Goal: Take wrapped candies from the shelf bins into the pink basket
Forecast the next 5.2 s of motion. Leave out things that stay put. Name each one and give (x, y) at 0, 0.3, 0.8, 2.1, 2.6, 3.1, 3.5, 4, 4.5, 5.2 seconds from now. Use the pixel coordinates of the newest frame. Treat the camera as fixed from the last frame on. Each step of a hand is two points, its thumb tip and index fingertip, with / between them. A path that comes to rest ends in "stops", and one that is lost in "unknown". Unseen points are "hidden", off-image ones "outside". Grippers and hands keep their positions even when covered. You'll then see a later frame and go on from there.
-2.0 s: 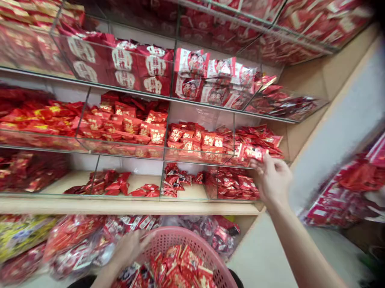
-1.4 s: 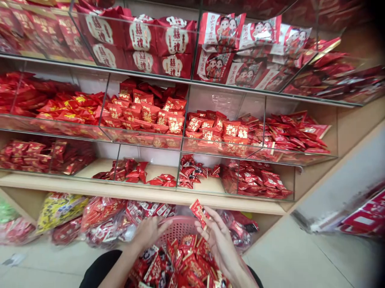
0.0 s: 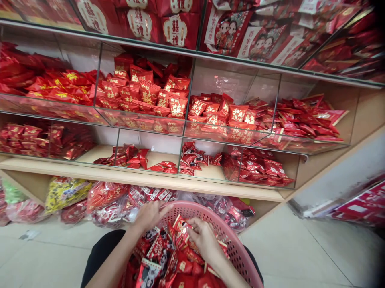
pink plastic basket: (189, 254) (189, 253) (191, 227) (193, 226) (191, 243) (186, 251) (185, 251) (185, 236) (195, 229) (190, 238)
red cartoon candy packet: hidden hidden hidden (298, 109) (246, 178) (193, 220) (189, 223) stops
red cartoon candy packet: hidden hidden hidden hidden hidden hidden hidden hidden (296, 117) (307, 116)
right hand: (187, 229)/(185, 228) (184, 230)/(185, 232) (216, 197)/(211, 201) (307, 110)/(307, 119) (263, 187)/(260, 193) (200, 216)/(209, 226) (197, 220)/(204, 230) (210, 206)/(214, 217) (291, 120)/(290, 126) (321, 109)/(319, 114)

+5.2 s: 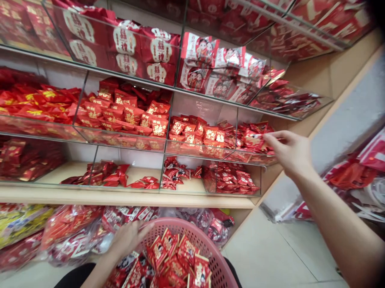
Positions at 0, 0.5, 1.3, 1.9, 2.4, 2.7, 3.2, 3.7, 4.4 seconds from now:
pink plastic basket: (171, 260) (166, 273) (166, 275) (168, 261) (176, 251) (176, 248) (176, 249) (173, 257) (171, 282)
red cartoon candy packet: (255, 140) (186, 227) (186, 238) (183, 242) stops
red cartoon candy packet: hidden hidden hidden hidden hidden hidden (250, 143) (251, 144) (209, 242)
right hand: (263, 136)/(264, 138) (195, 226)/(193, 229) (194, 234)/(193, 241) (206, 224)/(204, 225) (256, 148)/(259, 150) (243, 153)/(249, 151) (250, 144)/(252, 147) (259, 141)/(263, 145) (214, 230)/(216, 234)

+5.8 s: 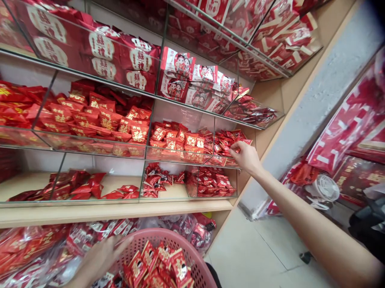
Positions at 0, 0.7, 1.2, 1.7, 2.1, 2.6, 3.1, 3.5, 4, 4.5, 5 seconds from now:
pink plastic basket: (159, 264) (156, 264) (155, 271) outside outside outside outside (153, 272) (158, 263) (157, 263) (150, 282)
red cartoon candy packet: hidden (230, 143) (233, 141) (182, 247) (179, 258) (169, 255) (164, 251) stops
left hand: (128, 244)/(128, 241) (128, 240)/(123, 248) (130, 240)/(125, 246) (132, 239)/(122, 251) (132, 239)/(122, 250) (132, 239)/(123, 249) (132, 239)/(121, 251) (130, 240)/(125, 245) (128, 241)/(127, 244) (129, 239)/(125, 244) (131, 240)/(124, 248)
right hand: (231, 150)/(231, 150) (231, 145)/(231, 148) (241, 141)/(247, 144) (195, 253)/(202, 260) (190, 263)/(197, 272) (181, 258)/(184, 261) (177, 252)/(180, 263) (231, 183)/(230, 193) (250, 150)/(248, 149) (250, 142)/(247, 142) (247, 151)/(247, 150)

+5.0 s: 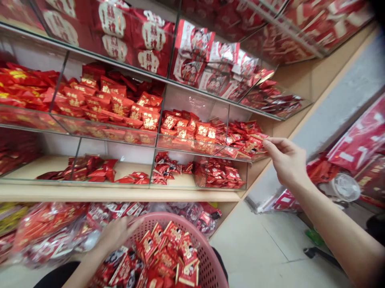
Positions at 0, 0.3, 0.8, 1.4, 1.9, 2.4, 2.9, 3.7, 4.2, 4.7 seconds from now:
pink plastic basket: (159, 257) (157, 278) (157, 280) (157, 282) (157, 284) (157, 286) (157, 282) (164, 245) stops
red cartoon candy packet: (256, 142) (202, 212) (194, 244) (186, 250) (185, 249) (190, 248) (184, 240) (185, 237) stops
right hand: (264, 142)/(263, 141) (207, 202)/(206, 206) (194, 229)/(194, 235) (187, 239)/(186, 247) (187, 257)/(188, 249) (197, 263)/(194, 254) (191, 246)/(187, 242) (257, 141)/(255, 138) (260, 135)/(257, 137) unknown

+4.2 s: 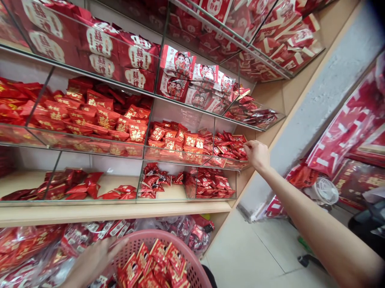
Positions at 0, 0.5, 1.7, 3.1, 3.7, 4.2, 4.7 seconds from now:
pink plastic basket: (153, 265) (152, 267) outside outside outside stops
red cartoon candy packet: (241, 147) hidden (164, 268) (169, 266) (171, 263) stops
red cartoon candy packet: hidden hidden hidden hidden (168, 283) outside outside
left hand: (121, 249)/(122, 242) (123, 244)/(121, 244) (127, 241)/(117, 251) stops

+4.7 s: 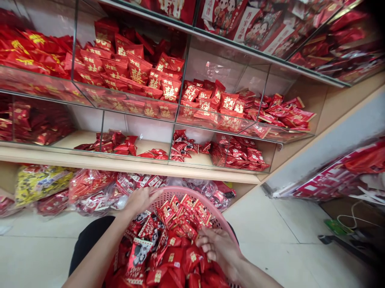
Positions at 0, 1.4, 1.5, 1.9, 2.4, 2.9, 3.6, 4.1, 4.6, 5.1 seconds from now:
pink plastic basket: (177, 244) (177, 246) (176, 246) (177, 247) (177, 247) (177, 247) (177, 247) (176, 225) (181, 214) (182, 210)
red cartoon candy packet: (189, 230) (186, 221) (185, 221) (185, 222) (185, 222) (185, 222) (185, 222) hidden hidden hidden
red cartoon candy packet: hidden hidden hidden (211, 234) (210, 225) (216, 228) (202, 226) (209, 234) hidden hidden
red cartoon candy packet: hidden hidden hidden hidden hidden hidden hidden hidden (284, 110) (295, 104)
right hand: (199, 224)/(202, 234) (194, 230)/(187, 226) (194, 227)/(189, 226) (214, 228)/(214, 233) (220, 220)/(221, 227) (223, 221)/(218, 220) (208, 222)/(204, 223) (254, 170)/(250, 170) (287, 112)/(282, 110) (307, 97)/(300, 101)

